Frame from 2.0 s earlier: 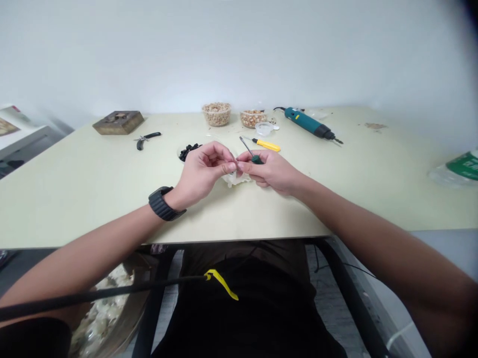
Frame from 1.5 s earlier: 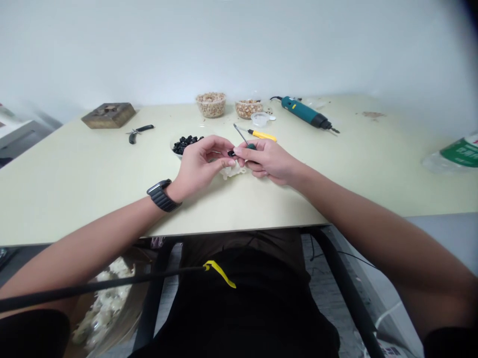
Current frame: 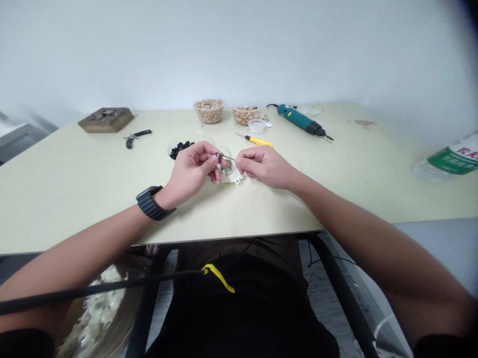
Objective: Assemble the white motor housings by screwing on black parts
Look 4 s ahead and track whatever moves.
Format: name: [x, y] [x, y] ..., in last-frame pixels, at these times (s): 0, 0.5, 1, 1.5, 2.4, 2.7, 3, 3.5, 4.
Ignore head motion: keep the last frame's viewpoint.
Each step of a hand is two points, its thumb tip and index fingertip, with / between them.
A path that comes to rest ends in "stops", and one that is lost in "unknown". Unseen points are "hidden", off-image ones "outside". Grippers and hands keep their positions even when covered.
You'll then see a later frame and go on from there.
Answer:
green-handled screwdriver: [235, 160] [235, 161] [235, 164] [240, 169] [237, 160] [235, 162] [235, 162] [243, 164] [240, 166]
left hand: [230, 156]/[219, 158] [231, 156]/[219, 158] [229, 162]/[215, 164] [226, 166]/[212, 168] [227, 155]/[213, 159] [227, 154]/[213, 159] [226, 153]/[214, 159] [227, 159]/[211, 163] [227, 161]/[209, 165]
right hand: [232, 161]/[243, 174] [228, 162]/[243, 175] [232, 165]/[242, 179] [233, 171]/[243, 180] [230, 161]/[242, 176] [227, 168]/[242, 178] [227, 169]/[243, 179] [232, 171]/[243, 178] [227, 170]/[240, 184]

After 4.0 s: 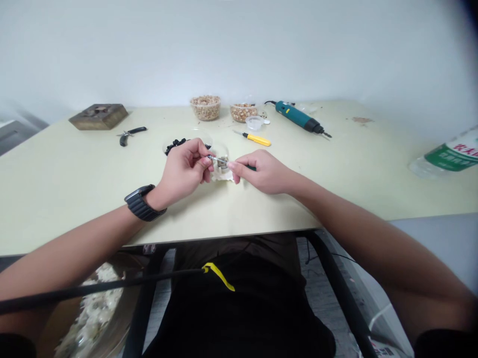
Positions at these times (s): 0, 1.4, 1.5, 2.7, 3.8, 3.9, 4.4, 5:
left hand: [224, 159]/[207, 163] [221, 166]/[209, 169] [219, 168]/[207, 171] [217, 167]/[206, 168] stops
right hand: [225, 168]/[238, 182] [227, 166]/[245, 182] [227, 169]/[247, 181] [223, 167]/[244, 181] [229, 163]/[239, 177] [230, 165]/[239, 177] [230, 167]/[237, 170] [236, 164]/[237, 171]

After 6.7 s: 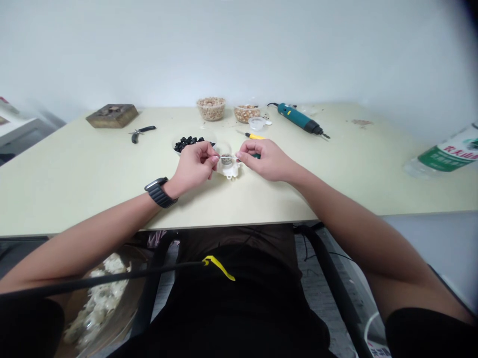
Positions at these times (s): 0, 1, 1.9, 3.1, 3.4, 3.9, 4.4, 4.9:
left hand: [219, 161]/[213, 162] [219, 160]/[214, 162] [224, 160]/[215, 162] [225, 157]/[214, 159] [226, 157]/[214, 160] [224, 156]/[215, 159] [232, 153]/[217, 160] [230, 150]/[218, 150]

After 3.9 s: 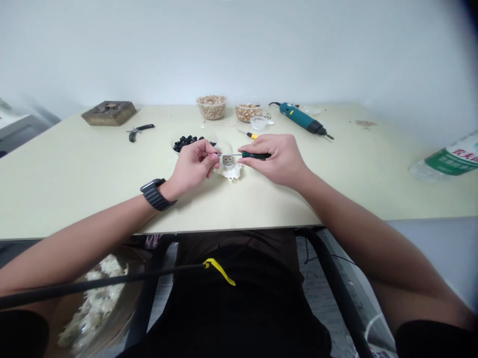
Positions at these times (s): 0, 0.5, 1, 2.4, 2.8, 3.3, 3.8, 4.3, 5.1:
left hand: [225, 156]/[215, 159] [234, 153]/[217, 160] [232, 150]/[219, 150] [232, 151]/[217, 149] [232, 153]/[214, 153] [226, 163]/[212, 160] stops
right hand: [240, 159]/[236, 159] [241, 157]/[248, 156] [239, 148]/[245, 153] [241, 158]/[240, 158] [240, 155]/[239, 160] [239, 161]/[237, 165] stops

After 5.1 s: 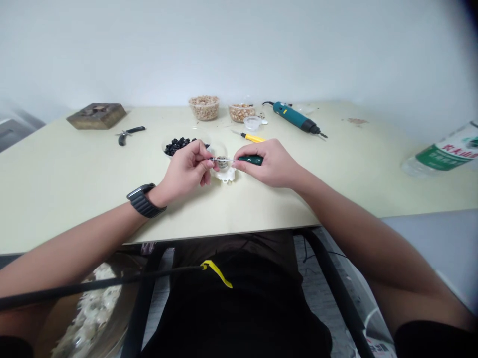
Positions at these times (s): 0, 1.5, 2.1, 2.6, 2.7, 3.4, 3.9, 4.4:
right hand: [232, 165]/[234, 168] [232, 165]/[230, 165] [233, 165]/[234, 166] [232, 163]/[241, 173] [233, 161]/[245, 176] [234, 166]/[242, 162] [232, 164]/[241, 169] [233, 167]/[237, 164]

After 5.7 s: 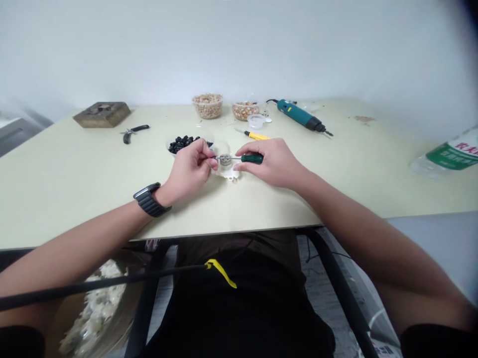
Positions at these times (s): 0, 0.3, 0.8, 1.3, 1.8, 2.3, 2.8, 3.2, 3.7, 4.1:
green-handled screwdriver: [244, 158] [242, 158] [242, 157] [242, 155] [241, 157] [244, 158] [254, 152] [246, 156] [246, 164] [249, 154]
small black plastic part: [216, 158] [213, 157] [211, 156] [213, 157] [213, 157] [216, 160] [224, 162] [226, 167] stops
left hand: [217, 164]/[208, 160] [212, 164]/[205, 159] [208, 164]/[205, 159] [213, 164]/[206, 159] [215, 163]/[206, 159] [218, 166]/[209, 163] [228, 164]/[216, 165] [229, 168]/[220, 169] [238, 164]/[224, 168] [232, 172]/[226, 169]
right hand: [235, 166]/[236, 164] [237, 163]/[235, 164] [239, 162]/[238, 163] [242, 158]/[237, 155] [239, 162]/[239, 164] [242, 161]/[243, 163] [226, 159]/[237, 165] [221, 169]/[232, 172] [222, 169]/[235, 171] [224, 165]/[236, 170]

